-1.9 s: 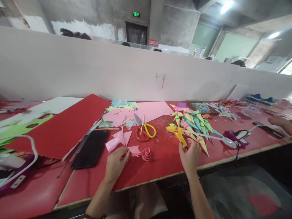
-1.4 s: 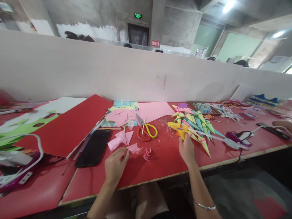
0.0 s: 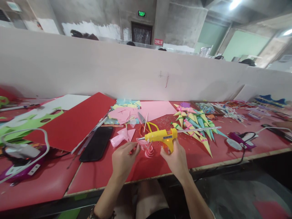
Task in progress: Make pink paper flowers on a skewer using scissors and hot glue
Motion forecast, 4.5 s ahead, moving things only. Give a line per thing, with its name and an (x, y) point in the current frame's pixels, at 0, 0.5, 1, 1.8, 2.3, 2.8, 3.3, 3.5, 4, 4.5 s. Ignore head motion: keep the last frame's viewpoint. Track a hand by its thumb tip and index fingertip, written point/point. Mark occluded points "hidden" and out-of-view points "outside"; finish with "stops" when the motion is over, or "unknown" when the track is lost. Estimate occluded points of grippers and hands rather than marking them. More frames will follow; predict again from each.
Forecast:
right hand: (164, 147)/(166, 140) (164, 146)/(167, 140) (165, 147)/(167, 142) (167, 148)/(168, 141) (170, 147)/(170, 142) stops

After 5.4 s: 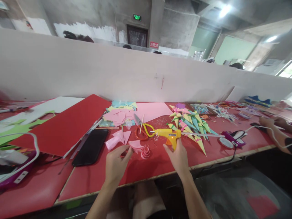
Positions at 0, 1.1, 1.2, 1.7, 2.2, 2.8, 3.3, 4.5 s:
pink paper flower: (146, 153) (146, 153) (146, 153) (145, 153) (142, 152) (138, 153) stops
pink paper petal: (136, 145) (129, 152) (131, 151) (133, 151) (134, 152) (134, 155) (135, 156) hidden
left hand: (131, 147)/(133, 152) (122, 151)/(125, 149) (124, 151)/(126, 149) (127, 150)/(129, 150) (129, 149)/(131, 150) (131, 153)/(134, 153) (132, 154)/(135, 154) (133, 152)/(135, 151)
right hand: (167, 144)/(172, 138) (164, 151)/(163, 151) (156, 155)/(154, 155) (149, 155)/(146, 154) (146, 154)/(143, 154) (143, 155)/(140, 155) (143, 155)/(141, 154) (141, 155)/(139, 156)

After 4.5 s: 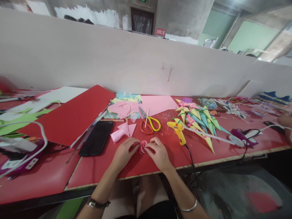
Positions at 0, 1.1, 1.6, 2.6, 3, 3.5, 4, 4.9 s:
left hand: (138, 145)/(140, 144) (140, 147)/(141, 148) (139, 145)/(141, 146) (138, 148)/(140, 149) stops

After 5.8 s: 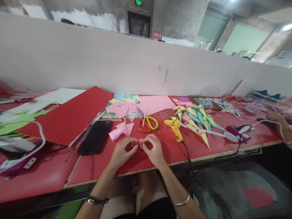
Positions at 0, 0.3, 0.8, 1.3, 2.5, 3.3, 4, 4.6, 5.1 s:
pink paper flower: (141, 144) (140, 145) (136, 144) (136, 143) (137, 145) (134, 147) (135, 145) (135, 147) (135, 149)
left hand: (137, 145)/(138, 142) (142, 153)/(141, 133) (138, 148)/(140, 137) (137, 147)/(138, 134) (138, 149)/(141, 138) (138, 150)/(141, 141) (134, 150)/(139, 139) (140, 152)/(141, 138) (140, 152)/(142, 145)
right hand: (144, 144)/(142, 144) (144, 143)/(142, 144) (141, 146)/(139, 146) (136, 151)/(137, 136) (138, 150)/(135, 139) (138, 152)/(134, 143) (135, 153)/(135, 138) (135, 154)/(134, 144) (135, 155)/(132, 148)

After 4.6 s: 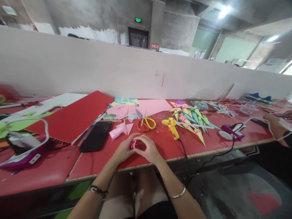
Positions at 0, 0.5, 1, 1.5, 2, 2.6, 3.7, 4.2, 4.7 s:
pink paper flower: (134, 145) (133, 146) (132, 145) (131, 145) (130, 146) (128, 146) (133, 145) (138, 139) (138, 140)
left hand: (138, 149)/(140, 136) (139, 150)/(140, 143) (138, 148)/(140, 137) (137, 147)/(138, 137) (136, 144)/(133, 146) (136, 145)/(132, 149) (136, 151)/(136, 133) (130, 136)/(129, 127) (129, 130)/(127, 127)
right hand: (133, 150)/(133, 141) (133, 151)/(130, 144) (135, 149)/(130, 142) (135, 150)/(131, 140) (133, 153)/(132, 139) (134, 152)/(133, 140) (132, 148)/(132, 137) (141, 140)/(141, 131) (139, 143)/(140, 131)

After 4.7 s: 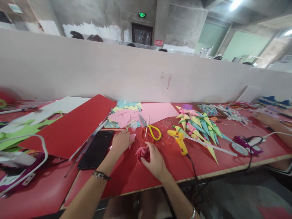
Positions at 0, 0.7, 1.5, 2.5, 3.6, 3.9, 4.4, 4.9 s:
pink paper petal: (132, 138) (130, 140) (140, 156) hidden (142, 172) (148, 171) (154, 153) (140, 151)
left hand: (133, 140)/(131, 136) (134, 140)/(135, 138) (145, 160)/(145, 149) (140, 171)/(145, 163) (141, 175)/(139, 175) (148, 179)/(143, 178) (154, 159)/(151, 161) (140, 154)/(139, 155)
right hand: (144, 158)/(145, 143) (146, 155)/(151, 139) (148, 168)/(140, 157) (144, 180)/(137, 168) (151, 173)/(143, 174) (170, 160)/(166, 161) (181, 145)/(187, 139) (182, 142)/(181, 138)

